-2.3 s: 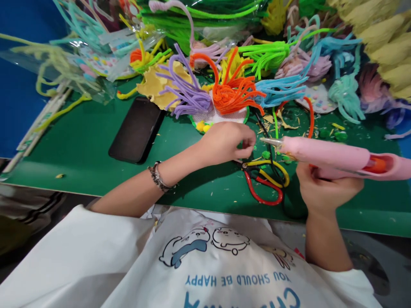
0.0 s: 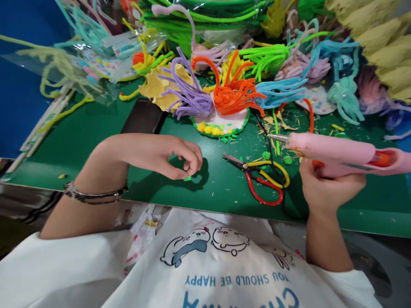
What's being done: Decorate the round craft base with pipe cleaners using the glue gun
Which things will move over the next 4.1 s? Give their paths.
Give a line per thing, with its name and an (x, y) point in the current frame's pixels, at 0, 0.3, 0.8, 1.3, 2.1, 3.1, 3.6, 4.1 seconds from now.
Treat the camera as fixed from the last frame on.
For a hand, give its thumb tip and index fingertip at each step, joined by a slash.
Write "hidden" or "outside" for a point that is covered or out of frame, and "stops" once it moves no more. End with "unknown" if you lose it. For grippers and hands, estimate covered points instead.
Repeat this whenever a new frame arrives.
pink glue gun: (340, 154) (343, 153) (338, 155) (337, 161) (330, 159) stops
small green pipe cleaner piece: (187, 178) (168, 178) (231, 138) (252, 148) stops
left hand: (198, 180)/(186, 182) (175, 184)/(167, 181) (233, 143)/(227, 145) (256, 150)/(247, 152) stops
right hand: (303, 159)/(310, 173) (303, 158)/(312, 171) (300, 159)/(309, 174) (298, 160)/(315, 182) (295, 161)/(317, 181) (295, 161)/(302, 167) (294, 162)/(302, 169) (296, 161)/(305, 174)

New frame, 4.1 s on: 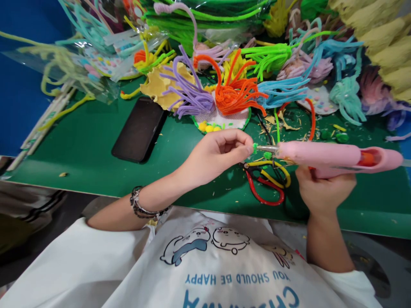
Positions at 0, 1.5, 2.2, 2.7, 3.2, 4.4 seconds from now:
pink glue gun: (330, 157) (342, 159) (342, 160) (340, 160) (339, 160) (313, 119)
left hand: (258, 151)/(250, 154) (221, 124)/(220, 129) (235, 127)/(225, 129) (228, 126)/(224, 127) (223, 120)/(225, 122) (220, 136)/(219, 139)
right hand: (297, 161)/(307, 174) (306, 162)/(320, 182) (303, 162)/(316, 181) (302, 162)/(313, 179) (303, 161)/(321, 185) (289, 135)/(306, 146)

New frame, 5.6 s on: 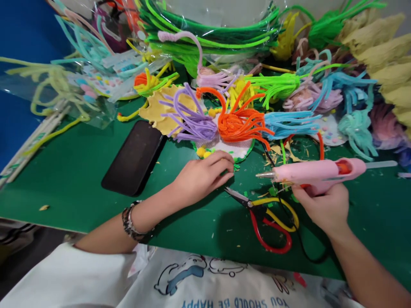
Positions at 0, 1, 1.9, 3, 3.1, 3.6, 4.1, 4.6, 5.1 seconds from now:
pink glue gun: (315, 173) (316, 173) (320, 176) (320, 169) (320, 169) (318, 170) (308, 173) (342, 172) (316, 183)
left hand: (230, 172)/(228, 174) (239, 177)/(241, 182) (224, 154)/(222, 132) (232, 173)/(231, 172) (231, 173)/(226, 173) (228, 167)/(221, 173) (226, 165)/(225, 171) (255, 183)/(240, 182) (254, 182)/(243, 185)
right hand: (292, 182)/(312, 201) (293, 183)/(309, 201) (293, 185)/(315, 207) (289, 182)/(311, 197) (289, 182)/(311, 198) (288, 183)/(312, 200) (288, 185)/(308, 201) (296, 177)/(311, 191) (285, 187)/(307, 210)

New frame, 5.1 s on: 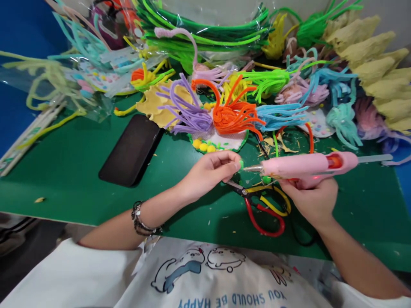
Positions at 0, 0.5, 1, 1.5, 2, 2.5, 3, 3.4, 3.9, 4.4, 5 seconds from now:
pink glue gun: (304, 168) (304, 164) (304, 164) (294, 160) (267, 160) (270, 162) (297, 159) (309, 175) (312, 180) (308, 178) (307, 178)
small green pipe cleaner piece: (241, 165) (241, 166) (242, 166) (233, 155) (227, 149) (217, 142) (190, 124) (234, 160) (244, 171) stops
left hand: (246, 165)/(237, 170) (245, 167)/(237, 171) (251, 168)/(238, 172) (241, 154)/(229, 159) (234, 153)/(224, 154) (222, 144)/(211, 150) (204, 124)/(184, 141) (240, 162)/(230, 165) (254, 172)/(238, 176) (253, 173)/(240, 174) (251, 173)/(242, 174)
right hand: (276, 173)/(297, 194) (281, 172)/(296, 191) (282, 173)/(298, 189) (274, 171)/(292, 183) (269, 171)/(272, 166) (274, 172)/(275, 170) (284, 164)/(295, 168) (280, 174)/(294, 176) (282, 179)/(294, 179) (280, 178)/(293, 177) (280, 178)/(293, 176)

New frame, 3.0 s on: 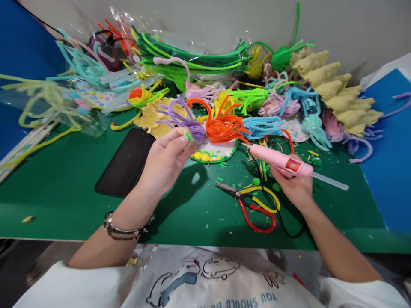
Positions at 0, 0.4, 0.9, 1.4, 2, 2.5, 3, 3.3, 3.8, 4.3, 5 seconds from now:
pink glue gun: (279, 161) (289, 173) (292, 177) (288, 176) (288, 176) (287, 176) (288, 176) (288, 176) (288, 176) (283, 182) (299, 178)
small green pipe cleaner piece: (188, 136) (226, 164) (235, 173) (235, 172) (235, 172) (234, 172) (234, 172) (234, 171) (233, 171) (227, 165) hidden
left hand: (200, 135)/(182, 150) (231, 165)/(222, 169) (243, 172)/(231, 178) (242, 173)/(232, 176) (241, 173)/(233, 176) (244, 173)/(232, 177) (242, 172)/(231, 176) (243, 172)/(231, 176) (242, 171)/(232, 177) (231, 167)/(224, 172) (216, 153)/(217, 154)
right hand: (270, 167)/(279, 169) (266, 175)/(278, 176) (268, 179)/(278, 178) (267, 178)/(277, 177) (267, 178)/(277, 175) (268, 178)/(277, 177) (267, 178)/(277, 176) (268, 177)/(276, 175) (267, 177)/(277, 177) (263, 182)/(274, 184) (276, 178)/(289, 180)

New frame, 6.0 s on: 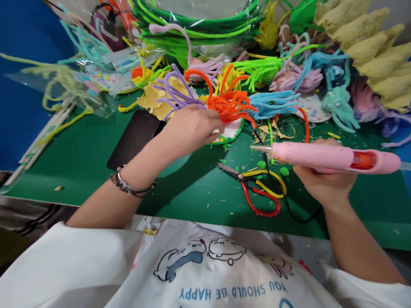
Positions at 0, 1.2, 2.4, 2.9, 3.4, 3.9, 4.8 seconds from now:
left hand: (218, 132)/(216, 134) (215, 149)/(211, 154) (255, 159)/(241, 158) (260, 158)/(239, 157) (255, 161)/(241, 157) (258, 158)/(241, 157) (225, 128)/(225, 134)
right hand: (288, 159)/(302, 159) (288, 158)/(303, 160) (282, 166)/(299, 160) (281, 164)/(297, 158) (282, 163)/(297, 158) (283, 163)/(298, 159) (293, 158)/(303, 158)

